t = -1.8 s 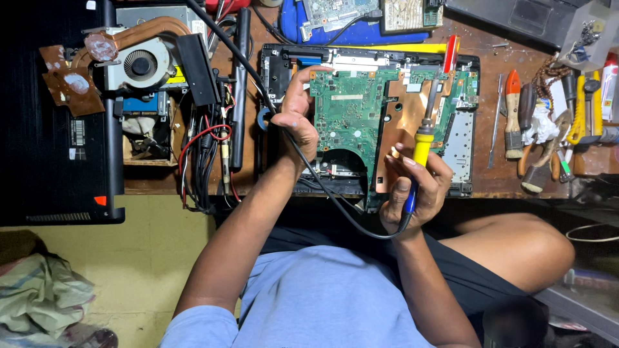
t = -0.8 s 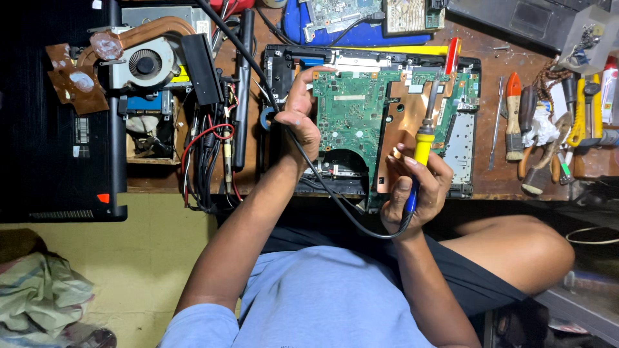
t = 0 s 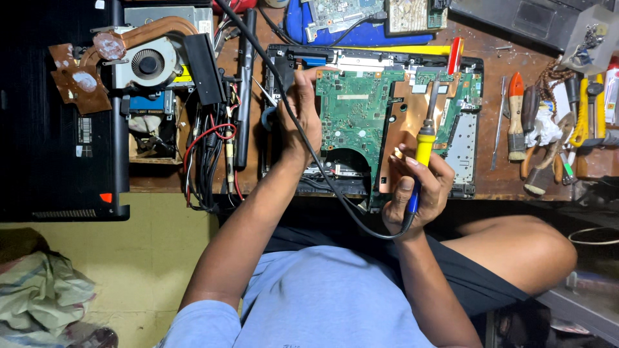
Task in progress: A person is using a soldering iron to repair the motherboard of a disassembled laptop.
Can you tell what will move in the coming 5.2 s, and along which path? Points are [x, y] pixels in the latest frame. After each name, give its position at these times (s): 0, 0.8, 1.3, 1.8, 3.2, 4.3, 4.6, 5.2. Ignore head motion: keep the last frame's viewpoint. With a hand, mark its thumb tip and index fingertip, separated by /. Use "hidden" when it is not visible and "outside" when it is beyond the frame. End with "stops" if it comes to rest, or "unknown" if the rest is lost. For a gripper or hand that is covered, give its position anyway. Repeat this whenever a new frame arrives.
yellow and blue soldering iron: [424, 149] [425, 148] [425, 149] [412, 149] [400, 141] [432, 143] [450, 147] [454, 144]
left hand: [300, 83]/[324, 74] [316, 79]/[334, 70] [315, 78]/[334, 70] [316, 77]/[335, 71] [314, 78]/[334, 73] [314, 79]/[333, 73] [317, 80]/[332, 70] [328, 97]/[323, 57]
right hand: [407, 182]/[410, 158] [408, 180]/[410, 161] [408, 180]/[409, 161] [391, 186]/[399, 162] [361, 199]/[382, 163] [381, 184]/[411, 165] [405, 186]/[427, 173] [448, 217]/[451, 163]

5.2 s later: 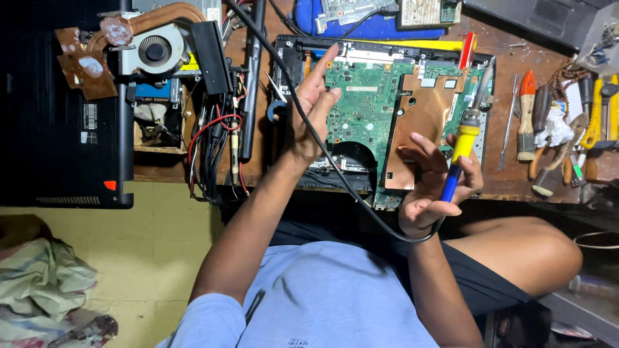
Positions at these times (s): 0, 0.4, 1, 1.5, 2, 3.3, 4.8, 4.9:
yellow and blue soldering iron: [464, 142] [463, 141] [461, 142] [454, 138] [449, 145] stops
left hand: [337, 91]/[333, 50] [295, 92]/[305, 91] [341, 121]/[321, 94] [350, 133]/[323, 90] [354, 141]/[325, 91] stops
right hand: [455, 216]/[460, 162] [450, 214]/[459, 162] [448, 215]/[456, 161] [447, 210]/[453, 157] [440, 217]/[449, 165] [433, 222]/[446, 167] stops

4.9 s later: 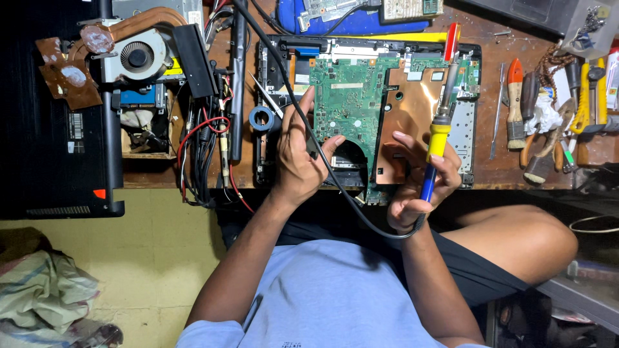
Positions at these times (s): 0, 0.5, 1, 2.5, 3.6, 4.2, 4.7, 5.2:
yellow and blue soldering iron: [438, 140] [440, 141] [461, 142] [497, 175] [464, 145] [455, 140] [397, 100] [376, 27]
green laptop motherboard with copper shield: [386, 112] [386, 113] [385, 113] [386, 94] [391, 103] stops
blue solder wire spool: [261, 118] [261, 118] [261, 118] [261, 118] [261, 118] [269, 104] [275, 92] hidden
left hand: [342, 136]/[308, 89] [342, 135]/[308, 88] [357, 130]/[301, 60] [388, 124]/[327, 121] [386, 161]/[323, 105] [296, 122]/[271, 94] [281, 87]/[273, 75] outside
right hand: [426, 215]/[435, 160] [424, 215]/[435, 160] [445, 224]/[454, 164] [484, 266]/[494, 200] [472, 220]/[465, 163] [471, 210]/[457, 157] [440, 163]/[408, 116] [424, 91]/[392, 46]

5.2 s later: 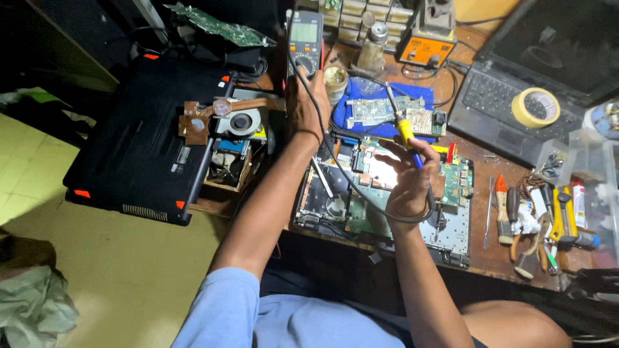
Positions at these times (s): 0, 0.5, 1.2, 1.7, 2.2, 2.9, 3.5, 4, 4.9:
yellow and blue soldering iron: [404, 130] [405, 134] [437, 211] [429, 223] [425, 224] [425, 223] stops
left hand: [324, 80]/[323, 83] [324, 71]/[324, 66] [375, 172]/[377, 170] [381, 185]/[380, 182] stops
right hand: [432, 169]/[413, 142] [426, 167]/[413, 147] [439, 225]/[451, 213] [436, 236]/[436, 226] [438, 231]/[439, 230] [435, 229]/[437, 229] [433, 227]/[436, 227] stops

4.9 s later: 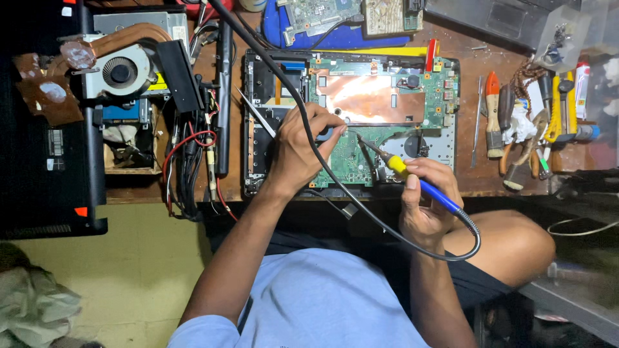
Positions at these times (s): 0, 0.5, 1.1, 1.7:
right hand: [409, 173]/[410, 168] [410, 171]/[412, 167] [410, 170]/[411, 167] [422, 169]/[423, 167]

